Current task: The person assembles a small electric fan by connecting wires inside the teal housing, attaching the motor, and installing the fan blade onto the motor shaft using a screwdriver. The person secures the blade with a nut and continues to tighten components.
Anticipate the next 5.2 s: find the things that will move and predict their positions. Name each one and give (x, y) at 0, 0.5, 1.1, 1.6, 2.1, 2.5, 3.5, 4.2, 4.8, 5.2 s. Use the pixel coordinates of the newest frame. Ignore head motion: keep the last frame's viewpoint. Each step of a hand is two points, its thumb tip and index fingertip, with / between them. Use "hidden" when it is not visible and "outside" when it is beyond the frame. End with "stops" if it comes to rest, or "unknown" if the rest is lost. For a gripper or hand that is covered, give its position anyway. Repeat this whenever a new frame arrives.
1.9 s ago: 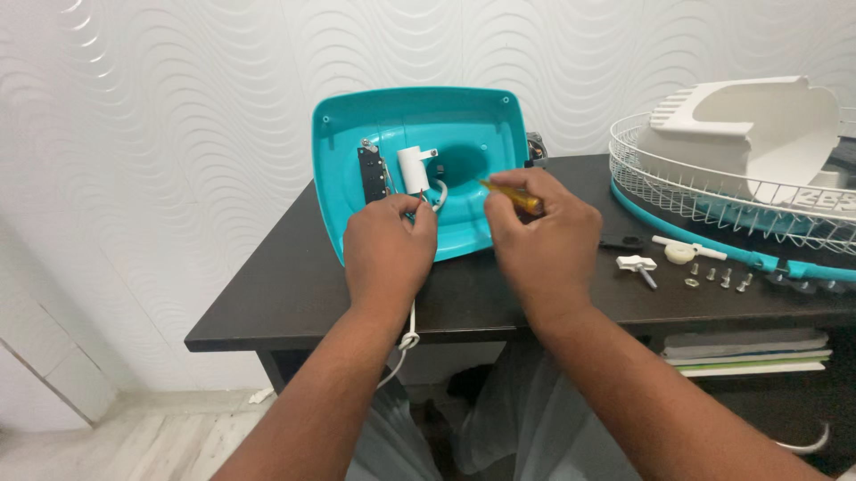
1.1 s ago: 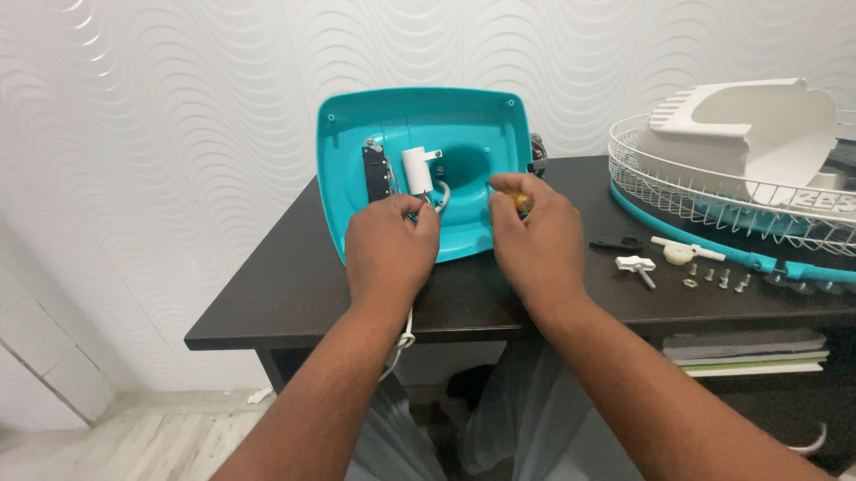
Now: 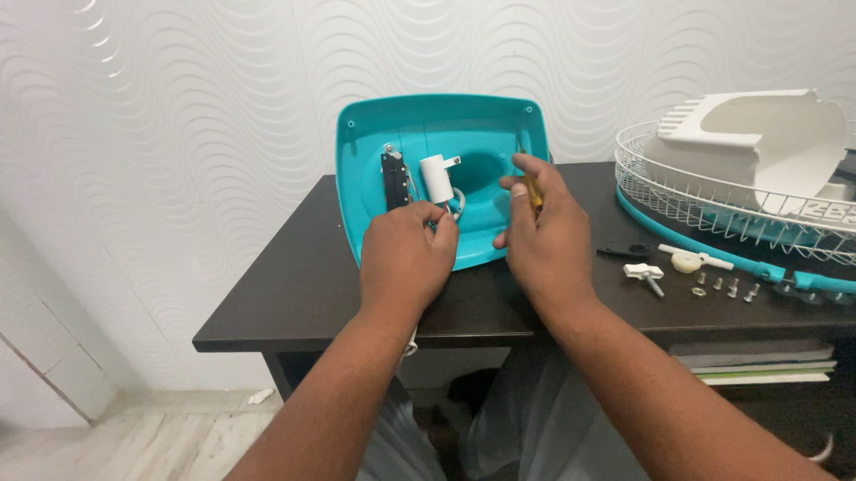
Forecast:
yellow screwdriver: (531, 188) (517, 207) (464, 251) (444, 278) (436, 291) (456, 271) (451, 339) (440, 303) (452, 313) (470, 273)
left hand: (447, 220)/(446, 220) (448, 216)/(445, 222) (462, 249)/(443, 234) (466, 243)/(443, 235) (460, 246)/(438, 232) (457, 245)/(437, 230) (467, 252)/(446, 224) (464, 249)/(443, 216) (466, 253)/(442, 214) (453, 267)/(440, 211)
right hand: (515, 184)/(516, 158) (524, 171)/(506, 202) (470, 229)/(458, 259) (466, 247)/(439, 277) (462, 255)/(434, 286) (476, 243)/(452, 258) (437, 346)/(427, 342) (457, 314)/(458, 292) (437, 322)/(441, 305) (460, 283)/(472, 263)

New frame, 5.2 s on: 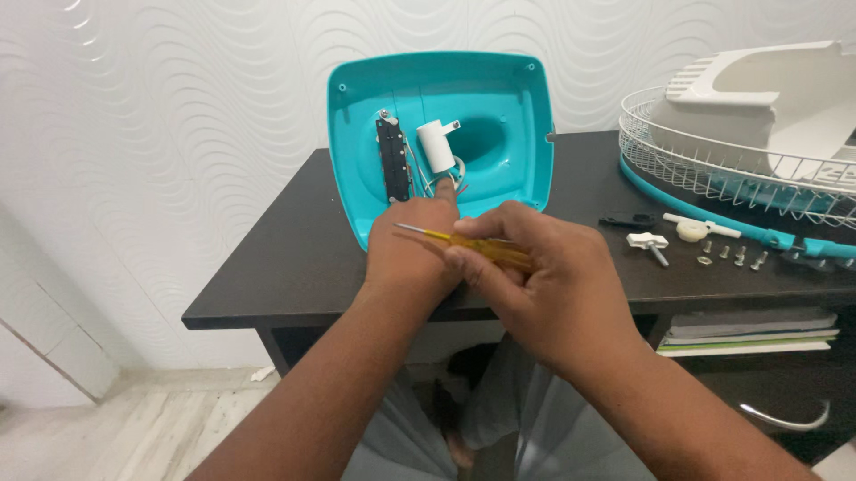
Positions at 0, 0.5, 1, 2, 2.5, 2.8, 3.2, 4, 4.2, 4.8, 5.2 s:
yellow screwdriver: (468, 244) (457, 281) (451, 257) (421, 326) (578, 228) (560, 253) hidden hidden hidden hidden (548, 242)
left hand: (452, 242)/(437, 185) (464, 228)/(437, 185) (458, 243)/(436, 177) (468, 233)/(440, 182) (452, 198)/(453, 186) (448, 198)/(447, 193) (452, 197)/(449, 192) (457, 197)/(459, 198) (457, 197)/(459, 201) (457, 196)/(461, 193) (455, 193)/(463, 186)
right hand: (457, 256)/(469, 235) (452, 302)/(438, 269) (449, 275)/(436, 243) (408, 348)/(397, 314) (571, 249)/(574, 208) (537, 269)/(559, 231) (489, 198)/(491, 173) (471, 193)/(469, 178) (464, 193)/(467, 185) (461, 167)/(474, 195) (462, 148)/(469, 191)

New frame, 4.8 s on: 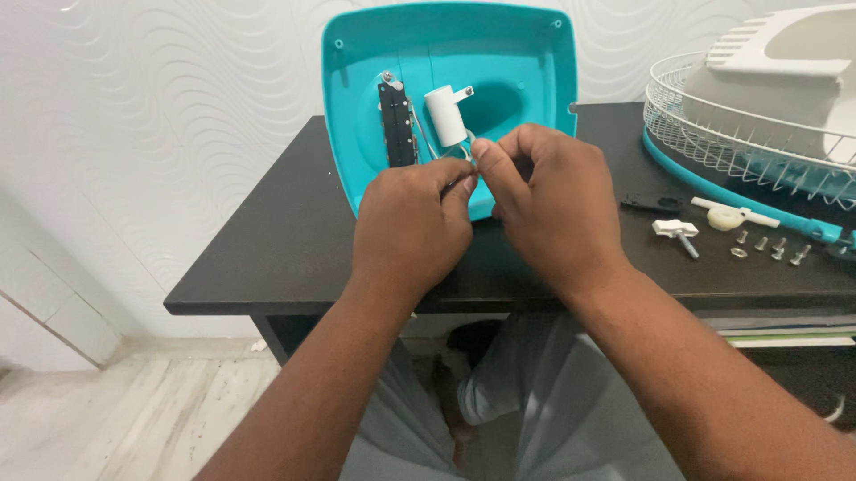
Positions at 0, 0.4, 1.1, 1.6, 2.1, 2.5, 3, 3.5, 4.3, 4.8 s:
left hand: (469, 177)/(473, 173) (467, 173)/(476, 165) (442, 147)/(448, 144) (377, 159)/(364, 135) (380, 164)/(371, 140) (387, 168)/(378, 143) (392, 166)/(382, 147) (391, 163)/(386, 147) stops
right hand: (476, 142)/(490, 176) (479, 118)/(484, 171) (432, 175)/(452, 142) (434, 189)/(432, 170) (449, 188)/(447, 173) (451, 190)/(455, 176) (453, 186)/(460, 177) (449, 180)/(459, 180) (448, 189)/(455, 178) (446, 191)/(443, 171)

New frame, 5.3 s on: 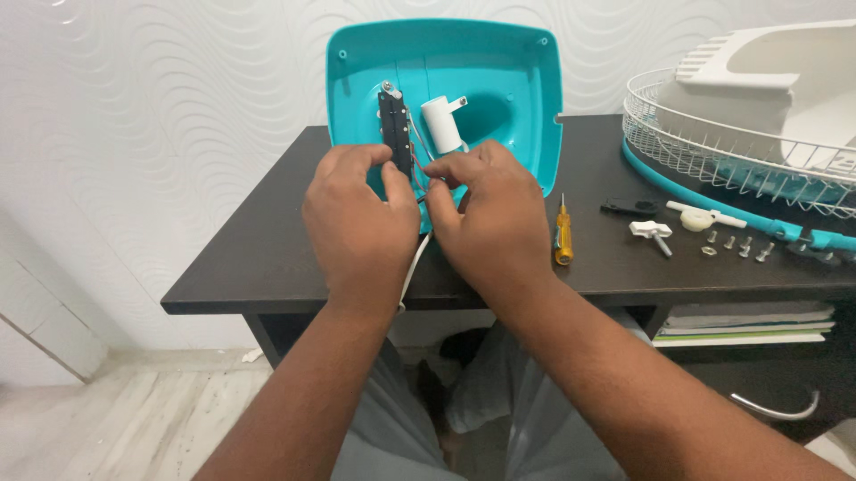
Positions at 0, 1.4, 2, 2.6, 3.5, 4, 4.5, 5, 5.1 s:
teal fan base housing: (444, 120) (444, 121) (444, 122) (447, 123) (438, 130) (435, 131) (432, 132) (405, 125) (396, 135)
left hand: (390, 164)/(385, 153) (444, 181)/(452, 171) (436, 182)/(443, 174) (398, 162)/(402, 151) (354, 179)/(330, 166) (353, 179)/(330, 165) (346, 184)/(322, 167) (309, 191)/(294, 159) (293, 191)/(281, 164)
right hand: (432, 184)/(430, 172) (466, 176)/(466, 163) (522, 218)/(533, 159) (511, 234)/(529, 182) (515, 231)/(529, 195) (530, 224)/(536, 198) (549, 233)/(553, 189) (583, 203)/(584, 175) (570, 229)/(572, 194)

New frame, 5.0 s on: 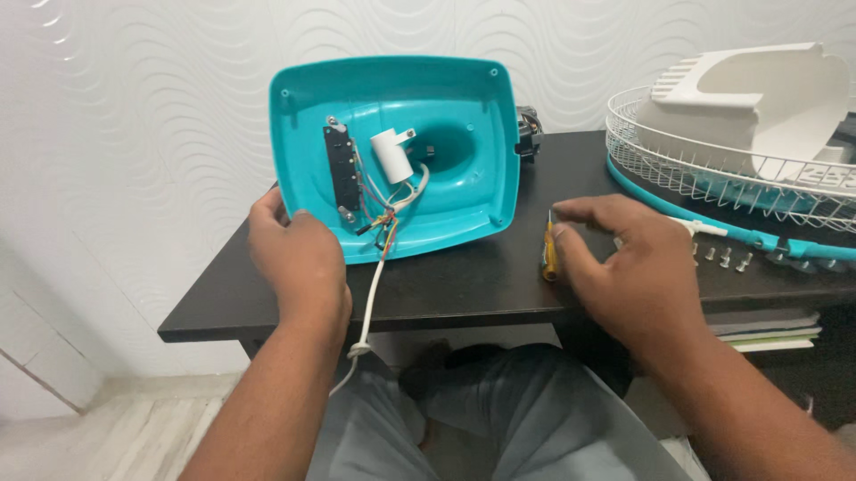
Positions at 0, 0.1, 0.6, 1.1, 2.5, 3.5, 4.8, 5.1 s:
teal fan base housing: (396, 158) (388, 166) (393, 166) (389, 168) (329, 151) (342, 145) (337, 145) (329, 147)
metal fan motor: (527, 134) (527, 134) (527, 134) (527, 134) (515, 144) (519, 167) (493, 185) (473, 192)
left hand: (306, 220)/(293, 190) (290, 220)/(280, 195) (308, 214)/(252, 195) (541, 189)/(471, 177) (325, 226)/(313, 185) (328, 216)/(338, 204) (299, 205)/(294, 188) (287, 214)/(273, 200)
right hand: (560, 229)/(561, 203) (550, 253)/(552, 220) (535, 270)/(539, 247) (542, 271)/(547, 243) (534, 158)/(546, 140) (528, 143)/(560, 102) (519, 229)/(506, 141) (491, 250)/(494, 148)

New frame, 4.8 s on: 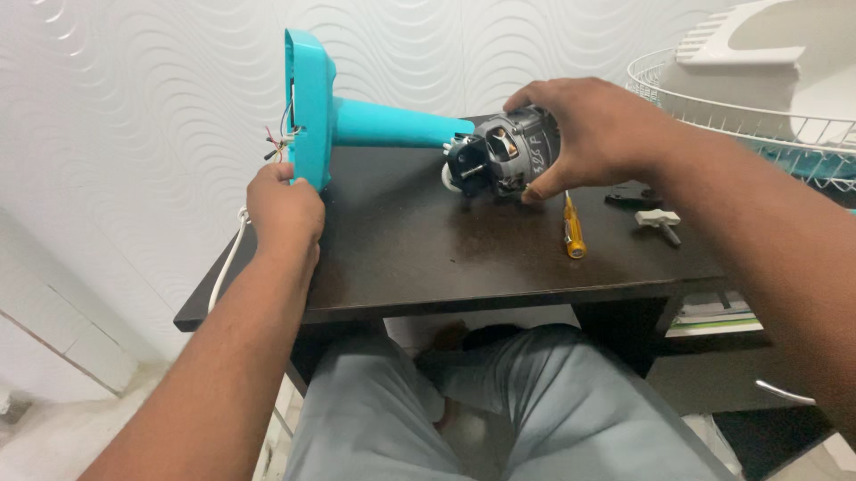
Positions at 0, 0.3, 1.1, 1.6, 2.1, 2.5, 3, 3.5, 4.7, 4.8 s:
teal fan base housing: (341, 118) (332, 121) (337, 118) (319, 114) stops
metal fan motor: (508, 155) (487, 163) (448, 226) (460, 210) (465, 216) stops
left hand: (304, 183)/(298, 165) (291, 193)/(277, 179) (330, 189)/(255, 164) (364, 231)/(371, 184) (376, 224)/(382, 203) (376, 231)/(379, 205) (372, 231)/(384, 208) (374, 235)/(388, 219) (356, 213)/(363, 208) (337, 229)/(350, 224)
right hand: (537, 202)/(522, 107) (508, 225)/(510, 113) (470, 285)/(456, 163) (475, 277)/(475, 127) (790, 212)/(797, 204) (724, 180)/(723, 153) (652, 204)/(641, 185) (620, 152)/(622, 137) (710, 216)/(709, 198) (715, 240)/(716, 217)

